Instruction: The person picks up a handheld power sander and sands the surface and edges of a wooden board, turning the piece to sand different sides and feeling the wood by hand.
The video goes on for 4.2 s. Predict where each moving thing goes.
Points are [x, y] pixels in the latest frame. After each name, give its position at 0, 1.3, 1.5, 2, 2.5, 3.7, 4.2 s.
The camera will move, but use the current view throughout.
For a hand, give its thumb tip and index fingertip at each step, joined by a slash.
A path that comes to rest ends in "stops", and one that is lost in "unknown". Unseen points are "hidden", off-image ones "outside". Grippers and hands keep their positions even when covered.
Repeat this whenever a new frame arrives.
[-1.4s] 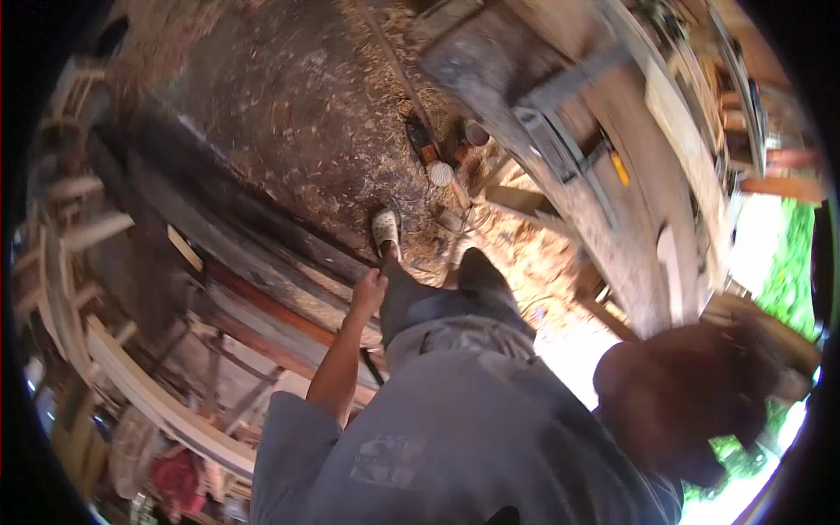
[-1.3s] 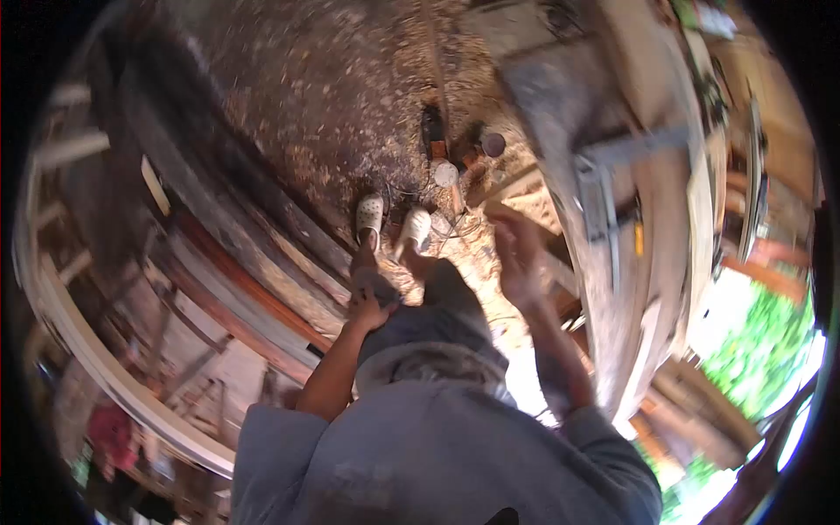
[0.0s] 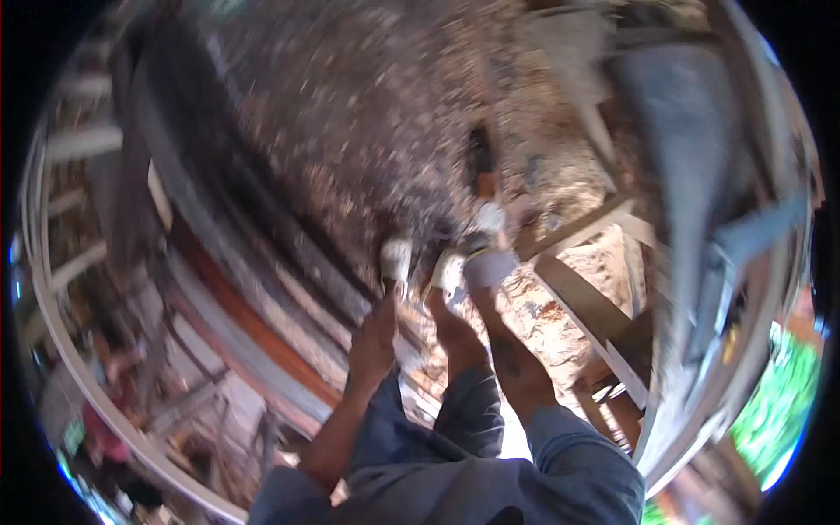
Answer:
orange and black disc sander: [483, 262] outside outside outside outside [621, 521] [623, 522]
long curved reddish wooden board: [676, 444] [676, 444] [676, 444] [676, 444] [676, 444] [636, 467] [636, 467]
left hand: [390, 342]/[368, 314] outside outside outside [670, 496]/[666, 501] [637, 504]/[636, 505] [638, 503]/[637, 504]
right hand: [457, 270]/[488, 256] outside outside outside outside/[628, 521] [620, 514]/[619, 510] [619, 514]/[618, 510]

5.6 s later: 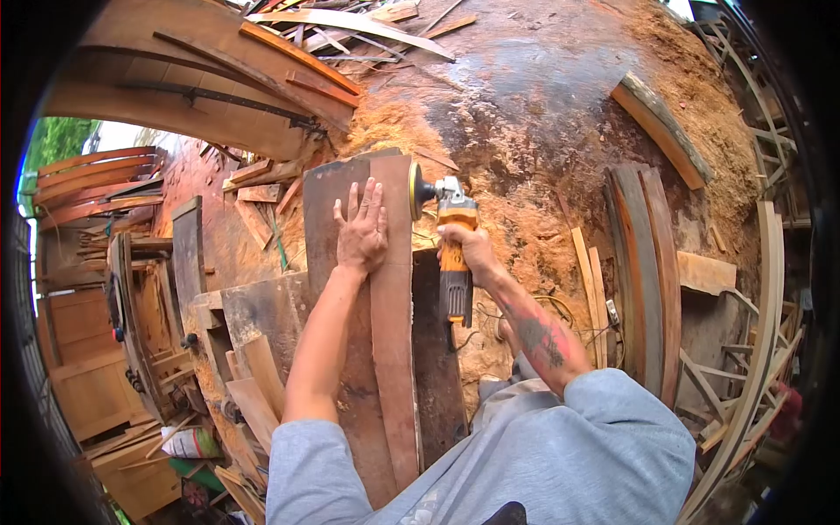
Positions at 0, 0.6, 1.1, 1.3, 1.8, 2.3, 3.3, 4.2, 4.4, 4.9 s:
orange and black disc sander: [454, 244] [459, 303] [471, 391] [467, 397] [452, 374] [455, 327] [455, 364] [572, 315] [582, 345] [486, 391]
long curved reddish wooden board: [391, 304] [387, 320] [381, 321] [383, 336] [383, 334] [383, 335] [384, 339] [401, 325] [411, 343] [411, 344]
left hand: [382, 213]/[378, 186] [382, 213]/[378, 186] [376, 235]/[368, 207] [378, 293]/[373, 265] [378, 294]/[373, 266] [378, 294]/[374, 268] [378, 294]/[374, 267] [404, 374]/[367, 361] [416, 407]/[383, 395] [371, 366]/[355, 348]
right hand: [442, 230]/[445, 235] [447, 289]/[447, 294] [459, 382]/[457, 378] [456, 390]/[454, 387] [442, 370]/[442, 369] [443, 319]/[444, 324] [443, 359]/[442, 357] [572, 292]/[565, 291] [585, 328]/[576, 326] [484, 378]/[478, 375]

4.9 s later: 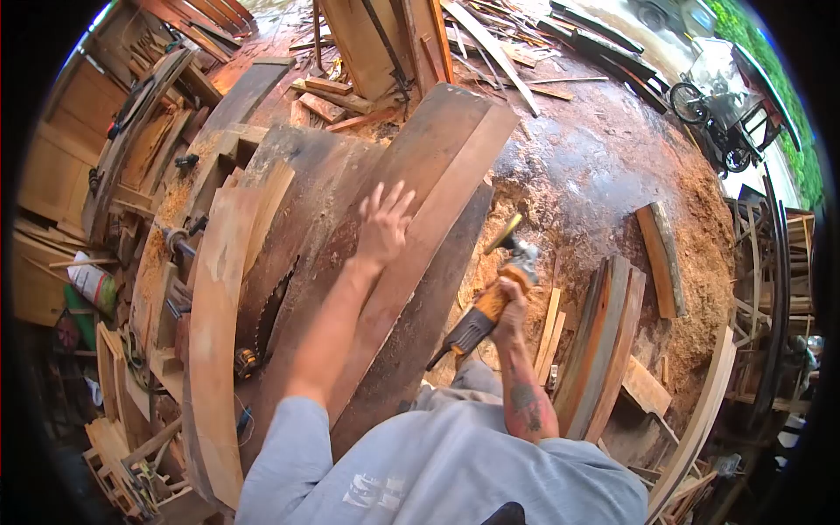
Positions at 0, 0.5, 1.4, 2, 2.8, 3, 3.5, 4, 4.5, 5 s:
orange and black disc sander: [496, 298] [469, 287] [469, 266] [485, 244] [545, 315] [541, 321] [510, 291] [483, 280] [493, 270] [489, 283]
long curved reddish wooden board: [413, 262] [420, 252] [417, 256] [415, 258] [407, 261] [405, 262] [396, 293] [391, 291] [393, 289] [394, 285]
left hand: [413, 221]/[411, 197] [433, 199]/[439, 179] unknown
right hand: [504, 280]/[495, 281] [471, 271]/[463, 273] [472, 250]/[468, 252] [487, 226]/[480, 230] [542, 306]/[546, 300] [537, 310]/[542, 304] [494, 303]/[512, 289] [466, 291]/[485, 274] [476, 278]/[494, 262] [472, 293]/[494, 275]

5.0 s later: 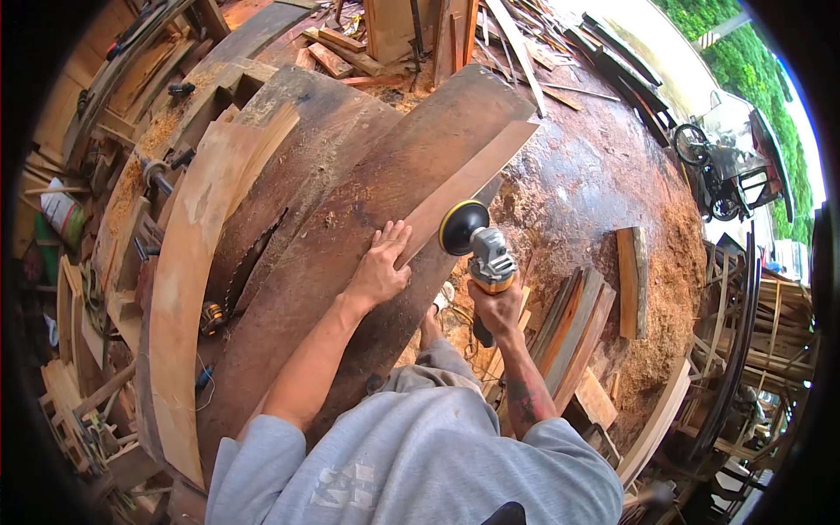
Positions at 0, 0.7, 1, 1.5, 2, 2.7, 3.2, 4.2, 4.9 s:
orange and black disc sander: [491, 274] [512, 254] [503, 270] [502, 263] [547, 292] [543, 326] [540, 330] [496, 312] [500, 313]
long curved reddish wooden board: [392, 259] [394, 256] [395, 256] [396, 254] [393, 257] [403, 247] [465, 205] [481, 230] [484, 227]
right hand: [473, 281]/[496, 267] [493, 258]/[513, 246] [485, 276]/[504, 264] [483, 269]/[506, 256] [537, 291]/[548, 285] [543, 317]/[550, 311] [551, 319]/[535, 311] [500, 304]/[490, 293] [503, 304]/[492, 293]

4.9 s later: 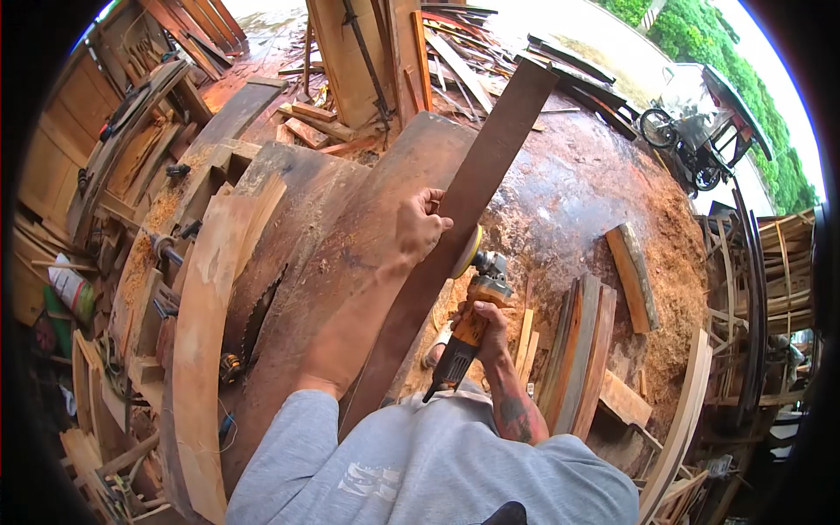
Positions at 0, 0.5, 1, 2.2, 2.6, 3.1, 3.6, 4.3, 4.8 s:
orange and black disc sander: [478, 314] [477, 320] [487, 320] [506, 296] [516, 288] [532, 281] [544, 278] [564, 272] [569, 270]
long curved reddish wooden board: [445, 241] [444, 240] [435, 226] [477, 225] [477, 229] [485, 235] [490, 243] [501, 248] [499, 257]
left hand: [449, 222]/[449, 199] [446, 219]/[447, 196] [438, 200]/[433, 186] [485, 211]/[482, 200] [486, 219]/[484, 208] [490, 232]/[488, 220] [490, 250]/[491, 236] [489, 277]/[487, 265] [482, 290]/[480, 276]
right hand: [478, 304]/[468, 299] [477, 310]/[469, 305] [488, 309]/[477, 306] [505, 290]/[494, 284] [513, 284]/[504, 275] [530, 277]/[521, 269] [546, 270]/[535, 263] [565, 264]/[557, 255] [570, 261]/[561, 257]

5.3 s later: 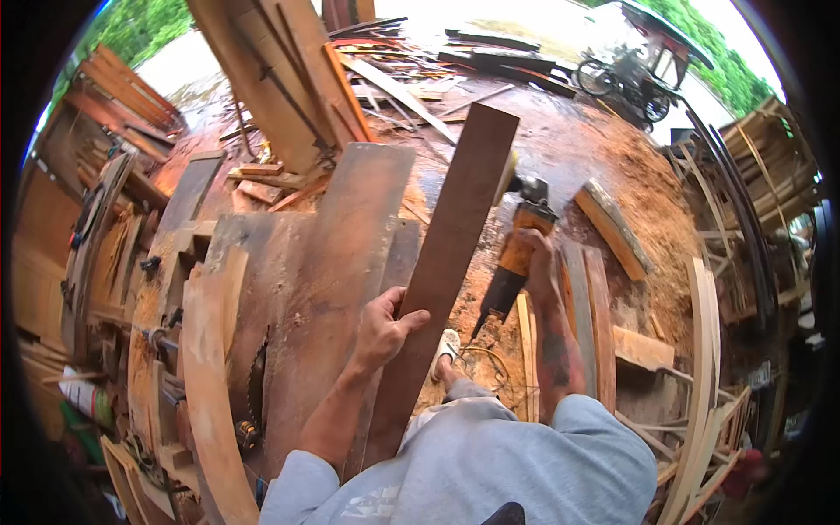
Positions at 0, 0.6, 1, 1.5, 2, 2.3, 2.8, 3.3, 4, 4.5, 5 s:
orange and black disc sander: [526, 240] [493, 313] [512, 326] [496, 339] [484, 350] [491, 338] [432, 329] [430, 313] [432, 301] [436, 294] [429, 319]
long curved reddish wooden board: [442, 266] [333, 275] [337, 298] [341, 329] [375, 326] [364, 324] [367, 316] [376, 310] [380, 319] [379, 320] [360, 305]
left hand: [426, 310]/[424, 295] [330, 230]/[303, 214] [324, 296]/[282, 277] [348, 341]/[309, 315] [370, 316]/[336, 296] [362, 313]/[347, 294] [356, 297]/[354, 289] [365, 295]/[364, 290] [367, 296]/[366, 291] [369, 298]/[368, 293] [348, 281]/[349, 279]
right hand: [522, 234]/[513, 234] [496, 299]/[482, 302] [514, 311]/[500, 312] [498, 324]/[484, 324] [481, 334]/[470, 329] [491, 321]/[478, 320] [426, 318]/[422, 318] [422, 304]/[419, 303] [425, 289]/[423, 289] [427, 279]/[426, 281] [420, 308]/[418, 308]

